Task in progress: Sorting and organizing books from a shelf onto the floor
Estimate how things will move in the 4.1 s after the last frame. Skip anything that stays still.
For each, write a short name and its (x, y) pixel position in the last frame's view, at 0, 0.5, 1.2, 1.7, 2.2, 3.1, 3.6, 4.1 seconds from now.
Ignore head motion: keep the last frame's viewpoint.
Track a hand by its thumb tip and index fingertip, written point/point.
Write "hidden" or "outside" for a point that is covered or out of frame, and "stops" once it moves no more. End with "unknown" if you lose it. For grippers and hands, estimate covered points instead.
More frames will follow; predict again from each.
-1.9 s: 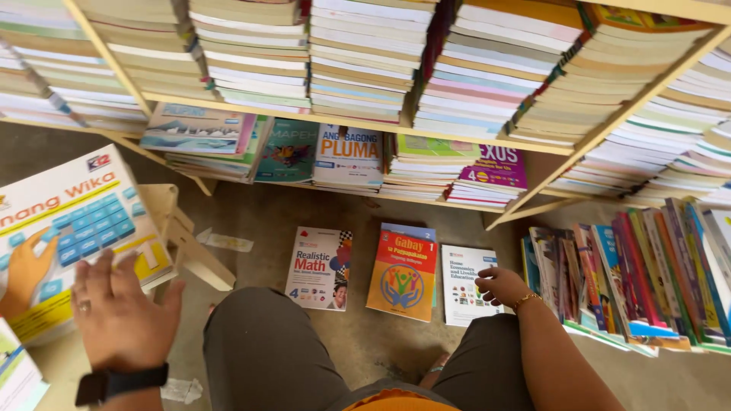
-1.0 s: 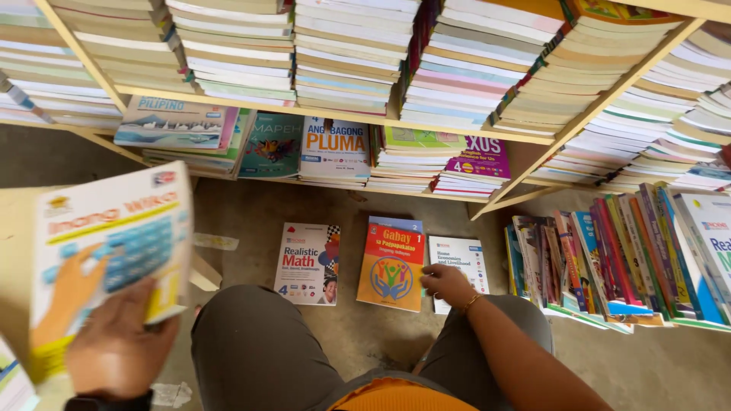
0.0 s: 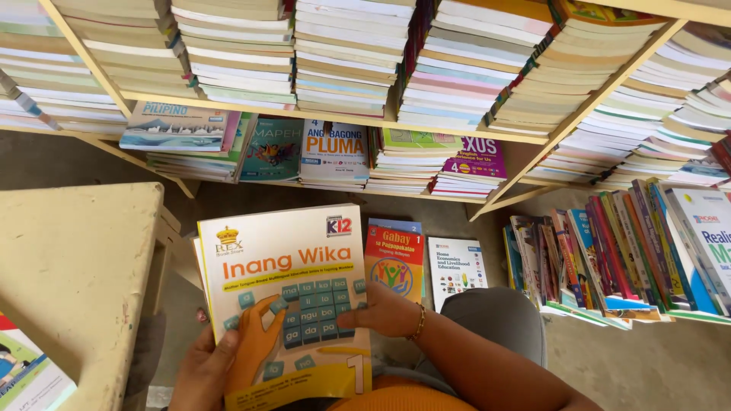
Inang Wika 1 white and yellow book: (288, 308) (378, 249) (390, 271) (229, 255) (259, 282) (287, 309) (297, 306) (332, 299)
Paano Magpakatao 6 brown book: hidden (248, 312) (301, 294) (302, 314) (329, 318) (401, 263) stops
left hand: (234, 336)/(246, 324) (223, 331)/(227, 319) (255, 302)/(247, 280) (224, 326)/(249, 313) (259, 334)/(248, 324) (238, 346)/(228, 335) (245, 339)/(239, 327) (284, 329)/(275, 305)
right hand: (345, 324)/(337, 311) (418, 259)/(413, 247) (383, 286)/(372, 269) (348, 323)/(342, 296) (362, 320)/(355, 317) (434, 272)/(439, 278) (435, 262)/(434, 264) (365, 342)/(350, 335)

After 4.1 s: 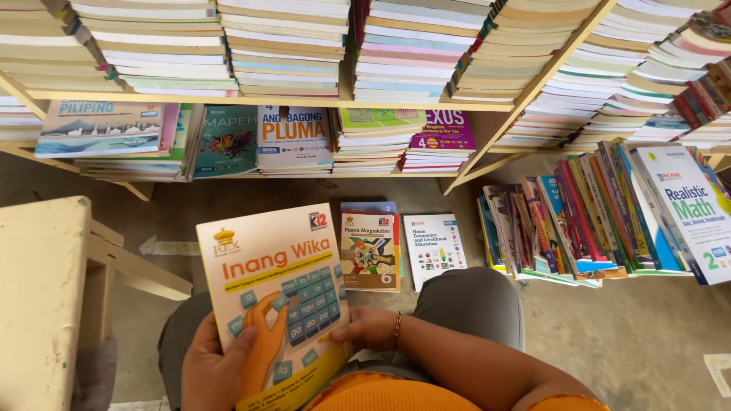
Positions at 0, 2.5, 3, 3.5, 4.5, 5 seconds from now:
Inang Wika 1 white and yellow book: (278, 306) (71, 279) stops
Experiencing Jesus 2 book: hidden hidden hidden (216, 273) (322, 239) (320, 241)
cream wooden stool: (43, 303) (43, 303) (43, 303) (43, 303) (131, 267) (89, 290)
right hand: (338, 338)/(324, 332) (359, 336)/(357, 320) (359, 335)/(357, 319) (365, 325)/(329, 284) (371, 265)/(371, 254) (376, 272)/(371, 260)

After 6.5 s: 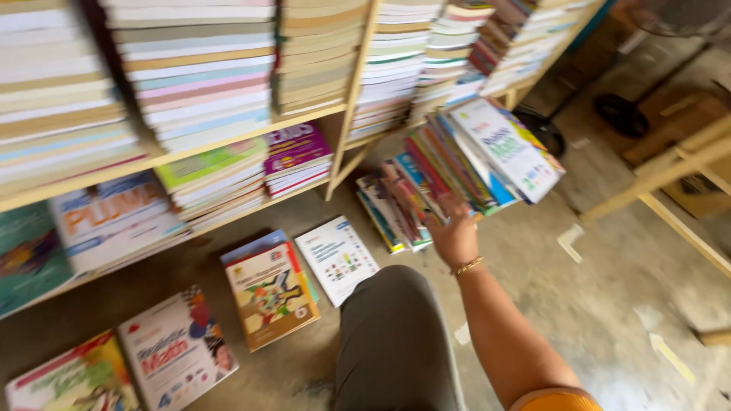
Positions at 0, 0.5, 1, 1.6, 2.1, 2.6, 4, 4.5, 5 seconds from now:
Realistic Math 2 book: (506, 148) (510, 157) (508, 158) (455, 156) (218, 321) (242, 346) (185, 339) stops
English This Way book: hidden hidden (488, 148) (488, 148) (488, 148) (488, 148) (511, 142) (512, 144) (522, 163)
right hand: (426, 216)/(440, 195) (540, 188)/(532, 208) (534, 196)/(520, 195) (474, 234)/(477, 214) (341, 304)/(322, 306) (279, 340)/(271, 337) (539, 178)/(543, 191) (529, 188)/(532, 196) (528, 206)/(525, 208)

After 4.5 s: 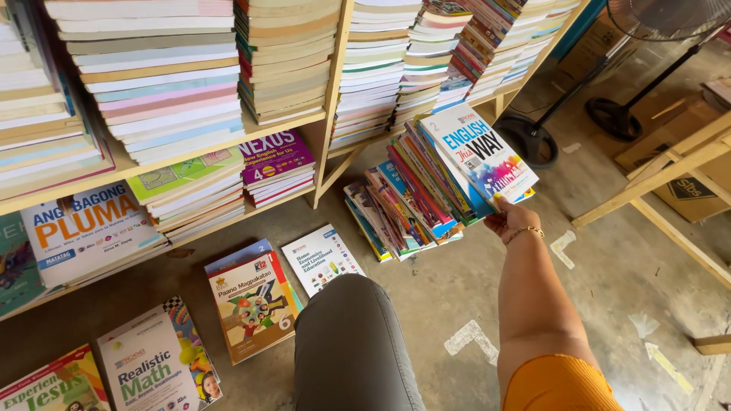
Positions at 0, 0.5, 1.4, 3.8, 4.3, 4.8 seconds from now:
English This Way book: (481, 154) (486, 175) (240, 312) (281, 158) stops
Kultura, Kasaysayan blue and white book: hidden (471, 168) (471, 168) (471, 168) (481, 170) (512, 180)
right hand: (502, 198)/(506, 206) (499, 217)/(496, 219) (339, 331)/(318, 322) (370, 181)/(374, 174) (494, 203)/(494, 218) (521, 226)/(527, 218)

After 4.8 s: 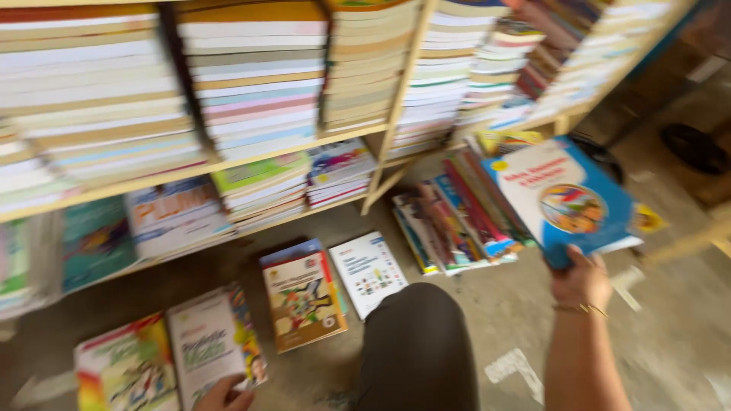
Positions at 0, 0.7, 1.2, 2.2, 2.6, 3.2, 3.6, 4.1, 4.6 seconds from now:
Kultura, Kasaysayan blue and white book: (568, 200) (211, 328) (222, 363) (264, 307) (281, 294) (285, 295) (281, 299) (192, 339) (180, 324)
left hand: (248, 396)/(241, 380) (193, 377)/(203, 358) (182, 387)/(186, 373) (98, 365)/(73, 347) outside outside outside (216, 407)/(225, 391) (179, 382)/(170, 368)
right hand: (573, 249)/(581, 241) (299, 361)/(283, 332) (302, 332)/(295, 325) (316, 317)/(314, 296) (326, 303)/(325, 290) (331, 301)/(328, 293) (327, 306)/(324, 294) (275, 349)/(270, 340) (307, 343)/(301, 327)

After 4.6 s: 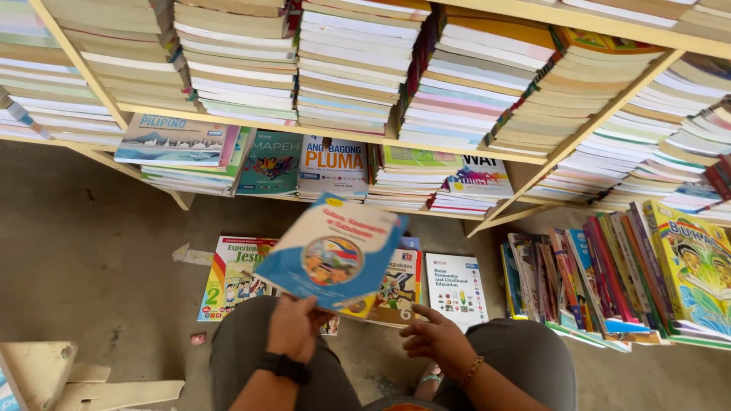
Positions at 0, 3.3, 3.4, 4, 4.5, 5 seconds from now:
Kultura, Kasaysayan blue and white book: (333, 256) hidden hidden (247, 282) stops
Bukal 3 yellow book: (694, 265) outside outside (376, 281) (404, 287) (401, 292)
right hand: (416, 322)/(410, 307) (647, 305)/(669, 296) (631, 313)/(651, 298) (426, 363)/(430, 303) (439, 333)/(428, 316) (437, 332)/(426, 316)

